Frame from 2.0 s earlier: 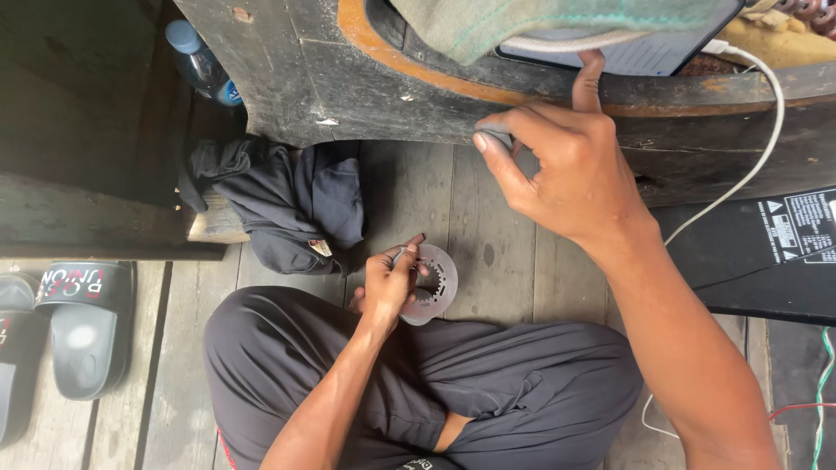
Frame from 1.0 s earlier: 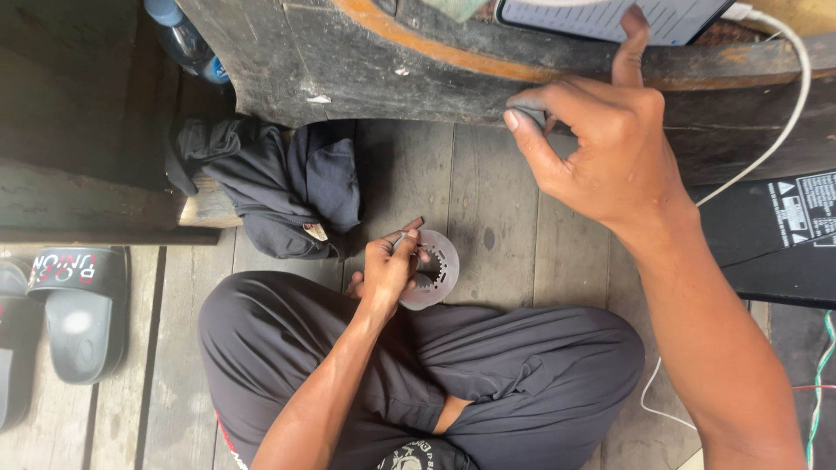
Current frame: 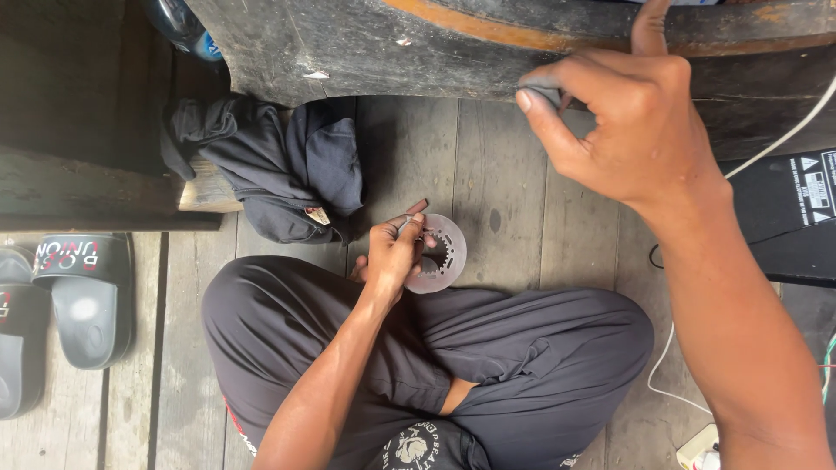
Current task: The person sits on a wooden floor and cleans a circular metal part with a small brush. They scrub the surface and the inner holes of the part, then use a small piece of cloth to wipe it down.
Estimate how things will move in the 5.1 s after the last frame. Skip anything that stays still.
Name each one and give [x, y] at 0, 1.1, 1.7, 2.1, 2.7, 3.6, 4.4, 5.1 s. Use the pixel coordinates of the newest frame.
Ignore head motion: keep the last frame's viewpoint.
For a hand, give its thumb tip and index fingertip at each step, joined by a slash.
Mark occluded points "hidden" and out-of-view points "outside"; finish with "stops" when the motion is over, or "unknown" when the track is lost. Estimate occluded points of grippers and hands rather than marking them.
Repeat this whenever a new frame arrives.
small grey abrasive cloth: [543, 95] [538, 90] [543, 91] [543, 88] [540, 95] [539, 97] [542, 92] [503, 116]
left hand: [421, 214]/[433, 238] [416, 214]/[428, 204] [415, 214]/[432, 214] [416, 213]/[432, 231] [416, 213]/[433, 223] [416, 213]/[433, 223] [416, 213]/[431, 233] [416, 213]/[432, 231]
right hand: [525, 87]/[534, 100] [518, 85]/[529, 94] [524, 84]/[535, 93] [527, 76]/[536, 96] [523, 87]/[532, 103] [521, 88]/[527, 103] [527, 84]/[534, 101] [481, 112]/[493, 116]

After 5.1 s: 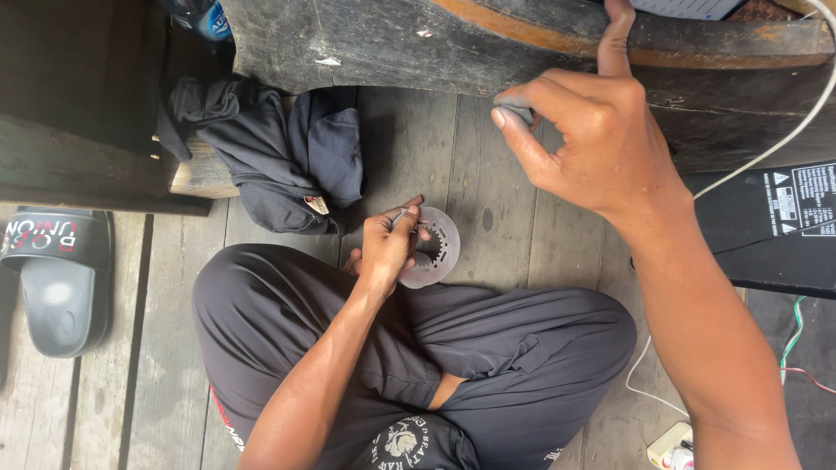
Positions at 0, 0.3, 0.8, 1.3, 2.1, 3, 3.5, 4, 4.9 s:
small grey abrasive cloth: [517, 112] [509, 112] [499, 114] [501, 111] [508, 115] [503, 119] [503, 116] [526, 125] [513, 115]
left hand: [414, 208]/[429, 226] [414, 208]/[430, 219] [414, 208]/[428, 207] [414, 207]/[428, 205] [414, 208]/[429, 216] [414, 208]/[428, 208] [414, 208]/[425, 202] [414, 207]/[425, 203] [413, 207]/[430, 216]

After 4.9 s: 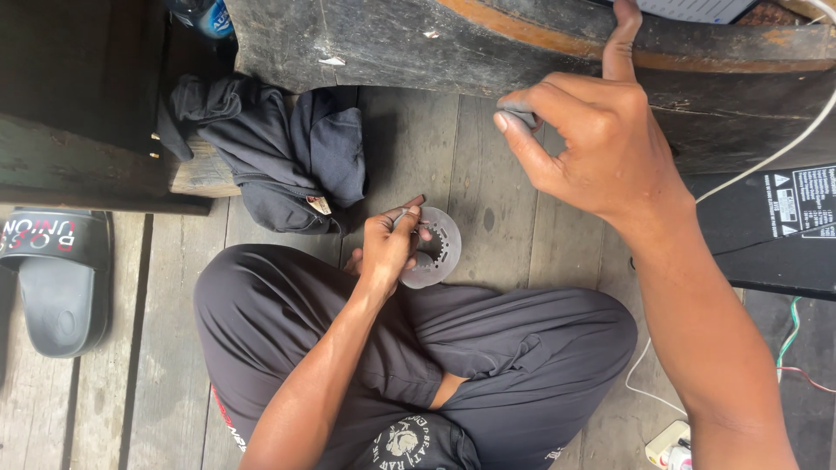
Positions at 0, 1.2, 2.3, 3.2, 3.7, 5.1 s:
small grey abrasive cloth: [520, 117] [511, 100] [526, 110] [509, 122] [568, 139] [565, 126]
right hand: [499, 109]/[512, 112] [494, 95]/[503, 98] [507, 105]/[515, 109] [488, 116]/[499, 121] [551, 129]/[557, 133] [547, 121]/[556, 123]

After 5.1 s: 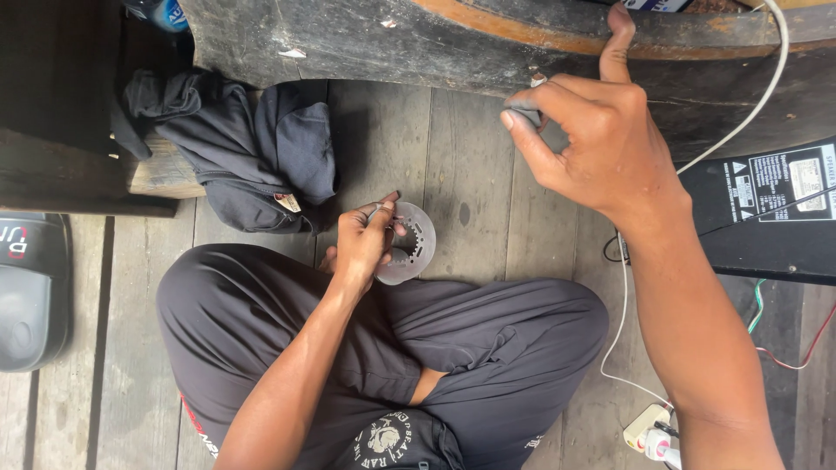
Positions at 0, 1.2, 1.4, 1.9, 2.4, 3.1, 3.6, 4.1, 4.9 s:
small grey abrasive cloth: [525, 115] [494, 101] [478, 96] [456, 103] [480, 100] [482, 114] [480, 102] [460, 90] [461, 108]
right hand: [508, 110]/[516, 112] [476, 95]/[486, 100] [461, 91]/[475, 97] [438, 99]/[451, 99] [463, 96]/[477, 101] [464, 110]/[476, 112] [461, 95]/[473, 102] [444, 89]/[460, 90] [443, 102]/[452, 101]

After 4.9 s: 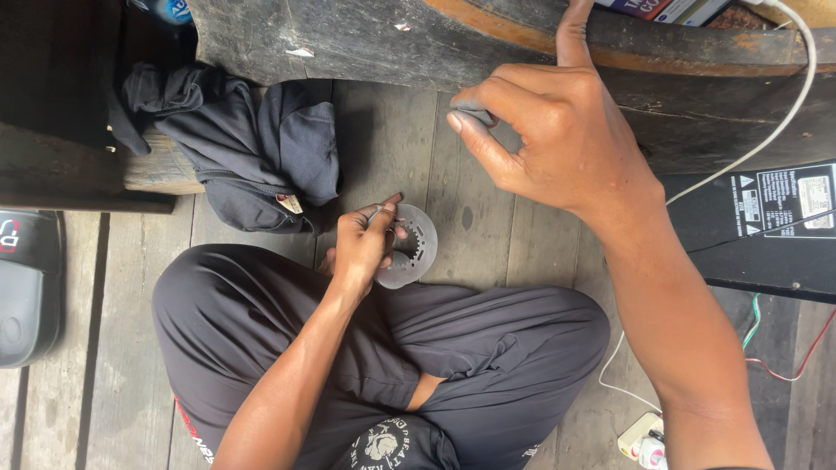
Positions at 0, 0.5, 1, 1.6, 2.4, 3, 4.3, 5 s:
toothed metal ring plate: [402, 244] [401, 245] [409, 250] [411, 269] [402, 306] [463, 234] [449, 240] [441, 223]
small grey abrasive cloth: [474, 116] [452, 201] [462, 247] hidden hidden hidden hidden [477, 199]
left hand: [391, 204]/[406, 226] [389, 204]/[407, 211] [399, 217]/[410, 232] [410, 236]/[418, 260] [404, 264]/[412, 289] [481, 178]/[479, 209] [456, 193]/[465, 218] [438, 181]/[446, 209]
right hand: [455, 110]/[465, 109] [426, 200]/[439, 193] [449, 254]/[448, 245] [436, 232]/[434, 258] [423, 274]/[432, 298] [496, 187]/[506, 240] [474, 201]/[487, 243] [465, 194]/[481, 232]

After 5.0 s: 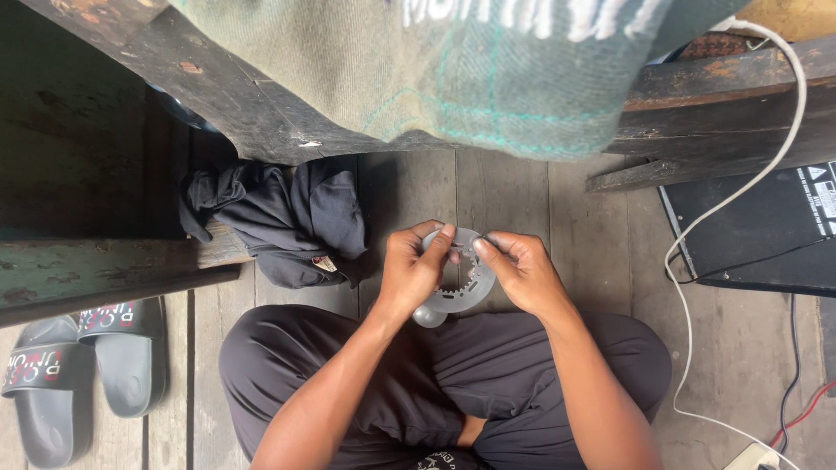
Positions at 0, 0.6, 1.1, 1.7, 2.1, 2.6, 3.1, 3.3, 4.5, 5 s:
toothed metal ring plate: [456, 269] [449, 259] [453, 261] [454, 265] [455, 266] [457, 270] [454, 267] [456, 267] [442, 255] [441, 253]
small grey abrasive cloth: [486, 243] [488, 241] [493, 239] [491, 242] [491, 243] [495, 247] [490, 244] [488, 243] [453, 177] [441, 184]
left hand: [448, 230]/[459, 255] [442, 220]/[451, 250] [445, 221]/[457, 247] [448, 223]/[458, 249] [449, 227]/[459, 251] [453, 229]/[463, 251] [452, 225]/[460, 253] [451, 228]/[460, 254] [434, 213]/[438, 248] [436, 213]/[439, 246]
right hand: [475, 239]/[494, 274] [476, 232]/[480, 261] [485, 234]/[493, 266] [480, 236]/[495, 269] [483, 239]/[498, 272] [485, 245]/[501, 276] [480, 243]/[488, 271] [480, 241]/[496, 272] [430, 170]/[433, 186] [422, 177]/[434, 200]

